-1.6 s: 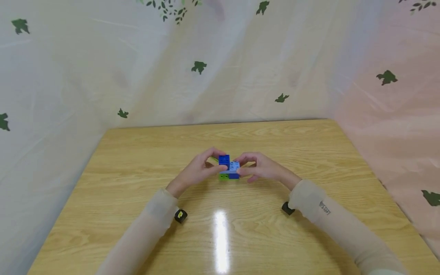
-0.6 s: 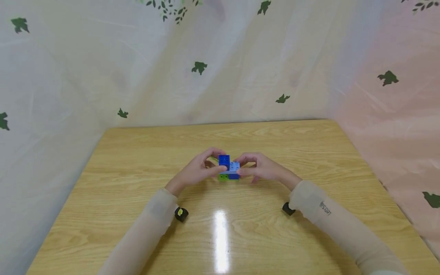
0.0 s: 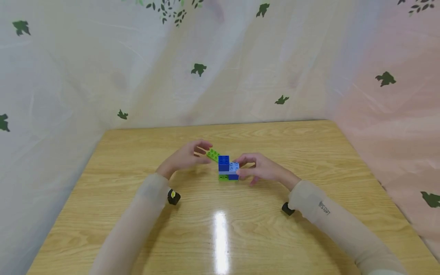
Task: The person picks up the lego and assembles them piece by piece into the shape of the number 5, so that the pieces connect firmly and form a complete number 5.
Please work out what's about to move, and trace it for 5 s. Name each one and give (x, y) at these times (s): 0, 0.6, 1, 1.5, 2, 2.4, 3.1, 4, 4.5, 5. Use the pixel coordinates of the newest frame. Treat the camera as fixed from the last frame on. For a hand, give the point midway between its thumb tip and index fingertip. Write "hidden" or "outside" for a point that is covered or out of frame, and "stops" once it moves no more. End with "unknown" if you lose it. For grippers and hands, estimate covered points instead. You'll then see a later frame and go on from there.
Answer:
lime green flat lego plate: (214, 156) (214, 156) (214, 157) (215, 158) (215, 158) (215, 158) (216, 156) (227, 149) (229, 158) (230, 158)
left hand: (213, 154) (215, 153) (216, 155) (215, 158) (215, 159) (215, 160) (213, 156) (222, 152) (222, 159) (223, 160)

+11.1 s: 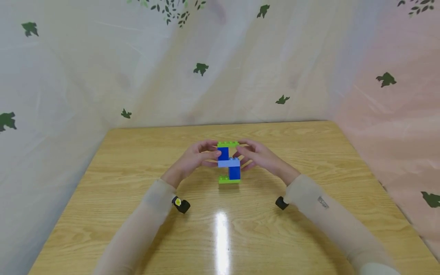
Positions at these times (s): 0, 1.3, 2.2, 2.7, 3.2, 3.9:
lime green flat lego plate: (228, 144) (227, 149) (225, 150) (225, 152) stops
right hand: (237, 145) (236, 149) (233, 150) stops

